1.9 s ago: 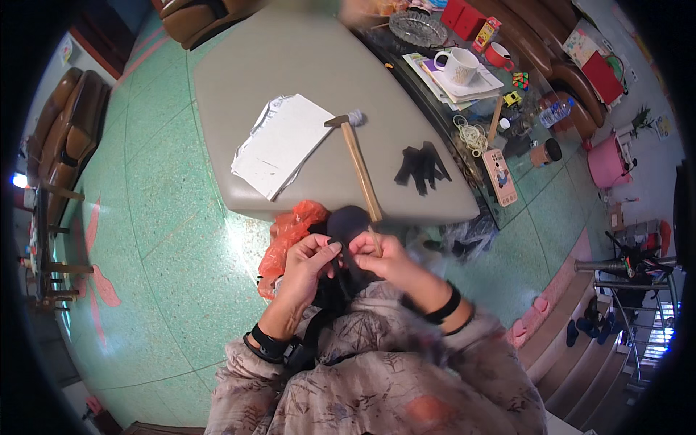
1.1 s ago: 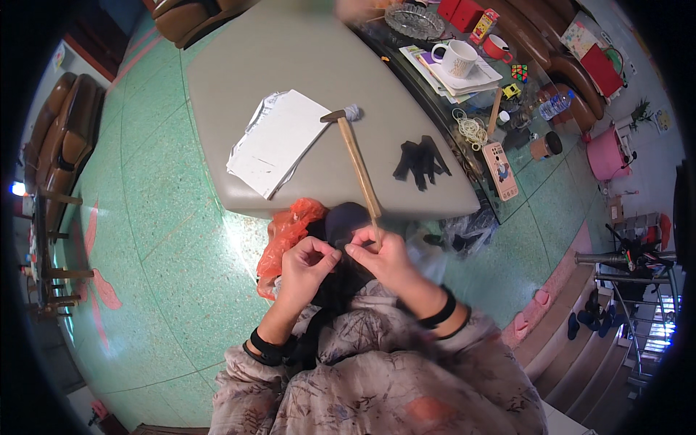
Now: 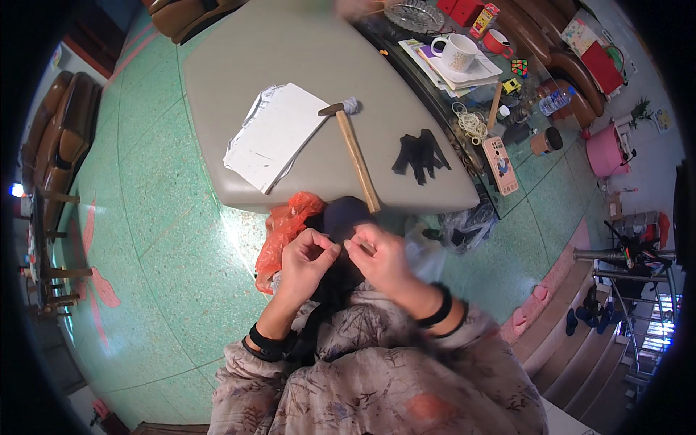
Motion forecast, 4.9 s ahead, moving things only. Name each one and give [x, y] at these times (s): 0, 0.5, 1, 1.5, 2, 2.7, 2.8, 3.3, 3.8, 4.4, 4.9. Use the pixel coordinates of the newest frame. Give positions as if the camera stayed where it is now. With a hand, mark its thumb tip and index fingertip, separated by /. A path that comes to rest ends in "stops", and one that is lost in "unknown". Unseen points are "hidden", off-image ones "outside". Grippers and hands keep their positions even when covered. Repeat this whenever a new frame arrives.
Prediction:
black V-shaped fabric piece: [341, 254] [338, 243] [339, 240] [331, 233] [332, 237] [327, 239] [327, 240] [321, 235] [333, 237] [348, 246] [352, 266]
thin pointed wooden stick: [368, 248] [370, 228] [376, 238] [375, 248] [375, 248] hidden hidden hidden [380, 249] [390, 251] hidden
left hand: [338, 248]/[330, 247] [341, 254]/[332, 255] [340, 247]/[340, 248] [334, 240]/[338, 241] [336, 244]/[337, 244] [340, 245]/[341, 247] [340, 243]/[342, 246] [337, 242]/[337, 243] [339, 242]/[339, 241] [333, 235]/[337, 227] [337, 254]/[340, 250]
right hand: [348, 243]/[361, 241] [344, 235]/[346, 232] [349, 243]/[350, 240] [347, 252]/[351, 256] [359, 256]/[359, 263] [355, 253]/[354, 254] [353, 254]/[354, 257] [357, 246]/[359, 245] [357, 259]/[358, 260] [367, 249]/[365, 251] [368, 255]/[370, 259]

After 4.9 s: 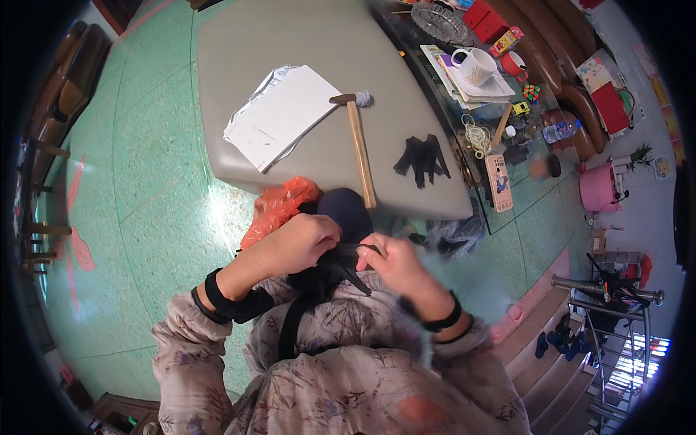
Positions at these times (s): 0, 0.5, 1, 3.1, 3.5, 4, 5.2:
black V-shaped fabric piece: [345, 259] [341, 273] [340, 244] [353, 237] [358, 235] [354, 229] [357, 236]
left hand: [332, 245]/[335, 241] [345, 256]/[344, 249] [332, 245]/[338, 243] [346, 239]/[340, 236] stops
right hand: [362, 250]/[363, 254] [354, 258]/[356, 265] [355, 244]/[367, 248] [357, 226]/[359, 242] [370, 222]/[364, 231] [363, 222]/[362, 230] [369, 224]/[373, 225]

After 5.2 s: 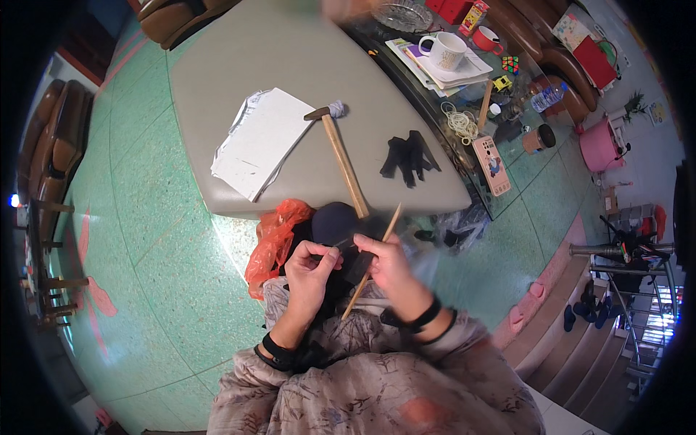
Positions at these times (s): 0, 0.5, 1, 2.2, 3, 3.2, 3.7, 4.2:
black V-shaped fabric piece: [349, 249] [343, 237] [338, 244] [258, 161] [273, 146] [268, 153] stops
wooden-handled hammer: [340, 156] [340, 156] [340, 156] [340, 150] [305, 138] [294, 154] [280, 155] [303, 159]
left hand: [335, 251]/[330, 252] [329, 246]/[321, 242] [323, 242]/[319, 239] [246, 186]/[243, 179] [264, 172]/[257, 154] [264, 173]/[256, 154] [264, 171]/[246, 153] [261, 177]/[247, 152]
right hand: [358, 236]/[363, 236] [357, 232]/[355, 232] [350, 233]/[352, 237] [344, 179]/[360, 172] [317, 168]/[330, 173] [311, 173]/[327, 173] [299, 172]/[316, 170] [318, 174]/[337, 177]

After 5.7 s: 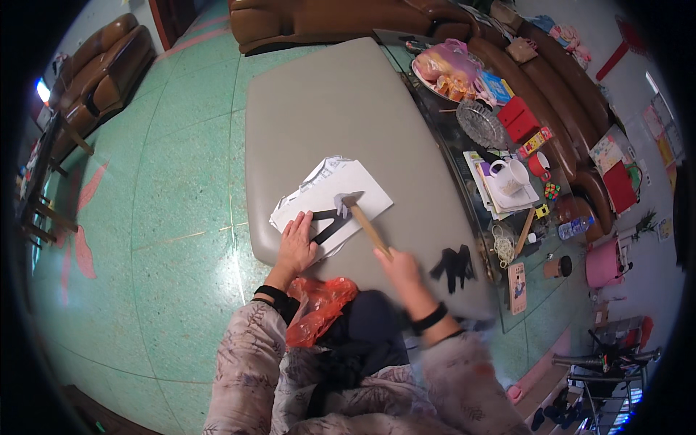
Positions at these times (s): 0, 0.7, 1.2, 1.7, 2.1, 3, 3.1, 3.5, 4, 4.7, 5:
black V-shaped fabric piece: [334, 220] [333, 218] [341, 211] [338, 216] [339, 217] [335, 214] [336, 216] [339, 210] [340, 211] [335, 212] [341, 206]
wooden-handled hammer: [369, 229] [386, 245] [391, 241] [362, 222] [369, 229] [363, 225] [358, 224] [344, 227] [376, 218] [362, 240] [364, 242]
left hand: [311, 242]/[308, 212] [319, 223]/[314, 217] [339, 229]/[338, 220] [324, 231]/[318, 208] [325, 232]/[318, 208] [328, 235]/[315, 212] [328, 236]/[312, 210] [327, 234]/[306, 207] [327, 235]/[315, 211] [323, 235]/[313, 211] [322, 219]/[317, 203]
right hand: [374, 251]/[386, 258] [389, 266]/[396, 275] [391, 263]/[396, 273] [369, 247]/[380, 254] [374, 252]/[384, 259] [370, 247]/[381, 254] [364, 245]/[377, 252] [353, 246]/[365, 250] [379, 242]/[389, 247] [373, 261]/[384, 265] [373, 262]/[386, 265]

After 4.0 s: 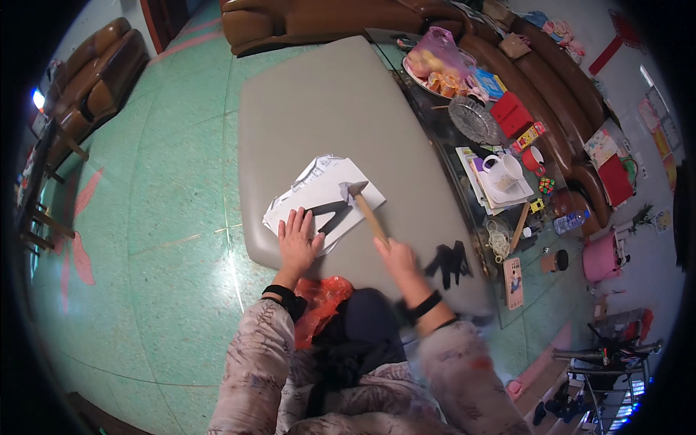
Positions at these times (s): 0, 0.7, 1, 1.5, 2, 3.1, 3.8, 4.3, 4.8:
black V-shaped fabric piece: [334, 211] [329, 212] [334, 206] [343, 207] [369, 266] [373, 288] [372, 284] [366, 291] [373, 293]
wooden-handled hammer: [370, 217] [357, 239] [358, 241] [400, 232] [405, 248] stops
left hand: [321, 236]/[308, 212] [318, 235]/[307, 211] [316, 220]/[310, 204] [330, 219]/[324, 217] [363, 286]/[362, 280] [367, 292]/[373, 299] [371, 296]/[370, 300] [368, 291]/[366, 300] [371, 305]/[369, 312]
right hand: [373, 241]/[384, 246] [367, 260]/[379, 264] [368, 261]/[381, 264] [402, 255]/[410, 257] [378, 284]/[376, 283] [384, 296]/[391, 289] [377, 301]/[383, 300] [374, 306]/[381, 306] [380, 297]/[380, 301]

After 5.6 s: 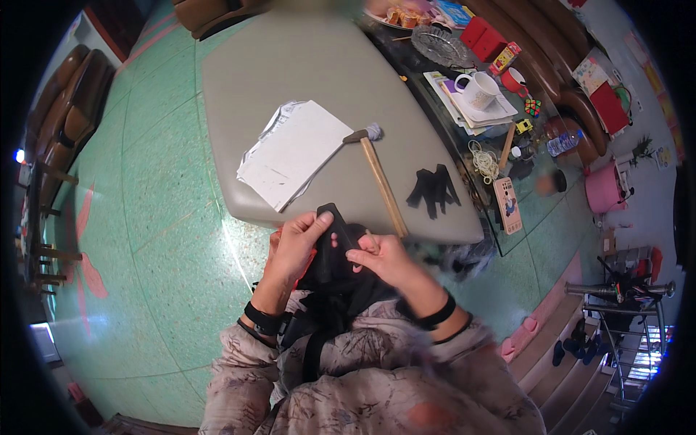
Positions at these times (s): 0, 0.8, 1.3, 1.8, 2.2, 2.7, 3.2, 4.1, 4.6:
black V-shaped fabric piece: [334, 225] [336, 212] [301, 161] [299, 158] stops
wooden-handled hammer: [378, 177] [378, 177] [384, 168] [333, 160] [324, 173] [303, 172] [333, 166] [336, 164] [321, 165]
left hand: [327, 216]/[336, 226] [324, 238]/[330, 243] [285, 172]/[281, 161] [290, 180]/[278, 163] [291, 179]/[277, 162] [290, 180]/[264, 163] [288, 182]/[272, 164] stops
right hand: [348, 253]/[360, 259] [370, 208]/[379, 214] [401, 204]/[409, 201] [352, 196]/[364, 202] [347, 202]/[362, 205] [328, 198]/[345, 202] [352, 198]/[367, 203] [357, 193]/[371, 200] [342, 189]/[358, 196]

